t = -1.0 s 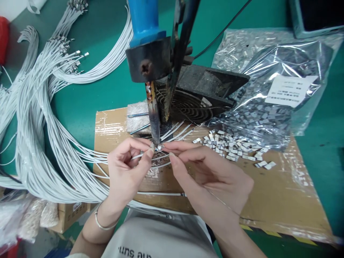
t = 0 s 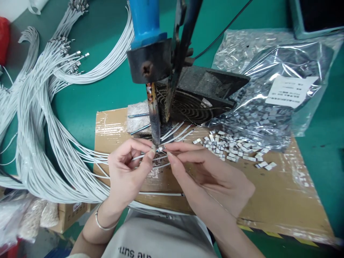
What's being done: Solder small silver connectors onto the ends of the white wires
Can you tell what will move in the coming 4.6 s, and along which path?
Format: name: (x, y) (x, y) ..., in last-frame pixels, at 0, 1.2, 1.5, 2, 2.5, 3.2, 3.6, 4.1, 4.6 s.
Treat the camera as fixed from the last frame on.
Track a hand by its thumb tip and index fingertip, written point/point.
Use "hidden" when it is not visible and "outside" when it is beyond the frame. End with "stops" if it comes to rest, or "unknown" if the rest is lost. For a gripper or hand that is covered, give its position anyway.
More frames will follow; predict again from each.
white wire: (138, 157) (139, 157) (140, 159) (142, 175) (142, 181) (173, 174) stops
small silver connector: (160, 148) (161, 149) (161, 151) (164, 167) (166, 171) (184, 169) stops
white wire: hidden hidden hidden hidden hidden (142, 179) (162, 187) (154, 173) (152, 179)
small silver connector: hidden hidden hidden hidden hidden (221, 164) (215, 174) (190, 176) (182, 165)
thin solder wire: (213, 198) (208, 196) (213, 202) hidden hidden (286, 223) (272, 234) (250, 215) (224, 199)
left hand: (155, 151)/(154, 154) (156, 152)/(153, 156) (156, 152)/(155, 158) (157, 167)/(155, 174) (157, 171)/(156, 178) (142, 179)/(148, 182) (179, 186)/(177, 195) (167, 169)/(161, 175) (168, 173)/(162, 179)
right hand: (171, 157)/(171, 165) (171, 158)/(171, 166) (171, 160)/(173, 170) outside/(254, 161) (279, 179)/(225, 164) (225, 166)/(221, 169) (218, 175)/(213, 176) (188, 177)/(191, 179) (180, 165)/(181, 168)

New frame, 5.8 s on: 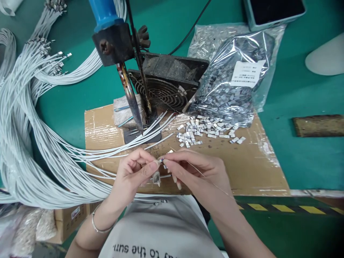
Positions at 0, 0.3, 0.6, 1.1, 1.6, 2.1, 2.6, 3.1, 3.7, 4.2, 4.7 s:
white wire: (146, 166) (146, 167) (146, 169) (149, 179) (144, 169) (147, 170) (150, 173) (154, 164) (146, 167) (143, 166) (143, 165)
small silver connector: (164, 163) (163, 165) (163, 169) (169, 190) (166, 168) (168, 170) (172, 174) (175, 167) (179, 160) (174, 159) (166, 161)
thin solder wire: (202, 173) (202, 174) (203, 176) (202, 175) (202, 175) (204, 178) (208, 176) (199, 182) (220, 177) (213, 173) (206, 180)
left hand: (160, 160)/(153, 168) (161, 162)/(154, 171) (161, 165)/(154, 173) (168, 188)/(162, 189) (158, 162)/(154, 169) (162, 165)/(157, 170) (160, 169)/(161, 175) (166, 157)/(160, 168) (161, 156)/(158, 162) (160, 158)/(156, 161) (161, 158)/(156, 161)
right hand: (163, 161)/(160, 161) (163, 162)/(158, 163) (164, 165)/(159, 167) (167, 183)/(169, 193) (166, 164)/(161, 164) (168, 164)/(161, 167) (166, 169)/(171, 174) (166, 163)/(163, 170) (180, 154)/(180, 158) (175, 155)/(173, 158) (169, 159)/(163, 161)

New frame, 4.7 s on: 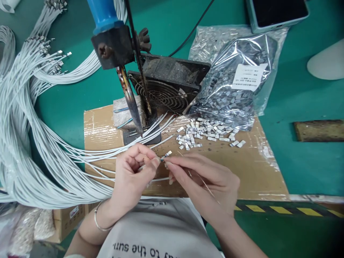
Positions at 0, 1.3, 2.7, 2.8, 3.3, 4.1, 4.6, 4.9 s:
white wire: (142, 168) (142, 170) (128, 152) (127, 152) stops
small silver connector: (166, 164) (162, 162) (147, 137) (146, 137) stops
thin solder wire: (205, 185) (206, 176) (188, 177) (188, 176) (187, 172) stops
left hand: (160, 161)/(155, 164) (158, 162)/(155, 165) (143, 144)/(139, 147) (142, 142)/(139, 146) (140, 140)/(137, 145) stops
right hand: (168, 162)/(162, 164) (165, 157)/(162, 160) (156, 149)/(159, 156) (157, 149)/(159, 156) (156, 144)/(157, 154) (156, 146)/(158, 154) (155, 147)/(157, 153) (155, 149)/(156, 154)

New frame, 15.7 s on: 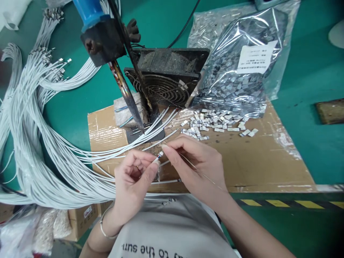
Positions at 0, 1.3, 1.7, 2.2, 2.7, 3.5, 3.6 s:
white wire: (153, 163) (154, 162) (155, 163) (156, 164) (156, 164) (165, 219) (159, 181)
small silver connector: (160, 154) (162, 155) (162, 155) (163, 158) (163, 158) (189, 229) (181, 175)
thin solder wire: (202, 173) (202, 173) (202, 173) (203, 177) (201, 177) (271, 149) hidden
left hand: (156, 161)/(154, 163) (156, 160)/(156, 162) (156, 161)/(156, 162) (157, 162)/(158, 164) (158, 161)/(157, 164) (139, 168)/(137, 154) (136, 163)/(137, 160)
right hand: (164, 146)/(167, 160) (165, 146)/(169, 160) (166, 147)/(168, 159) (167, 150)/(168, 162) (167, 150)/(169, 162) (285, 125)/(233, 138) (260, 129)/(224, 139)

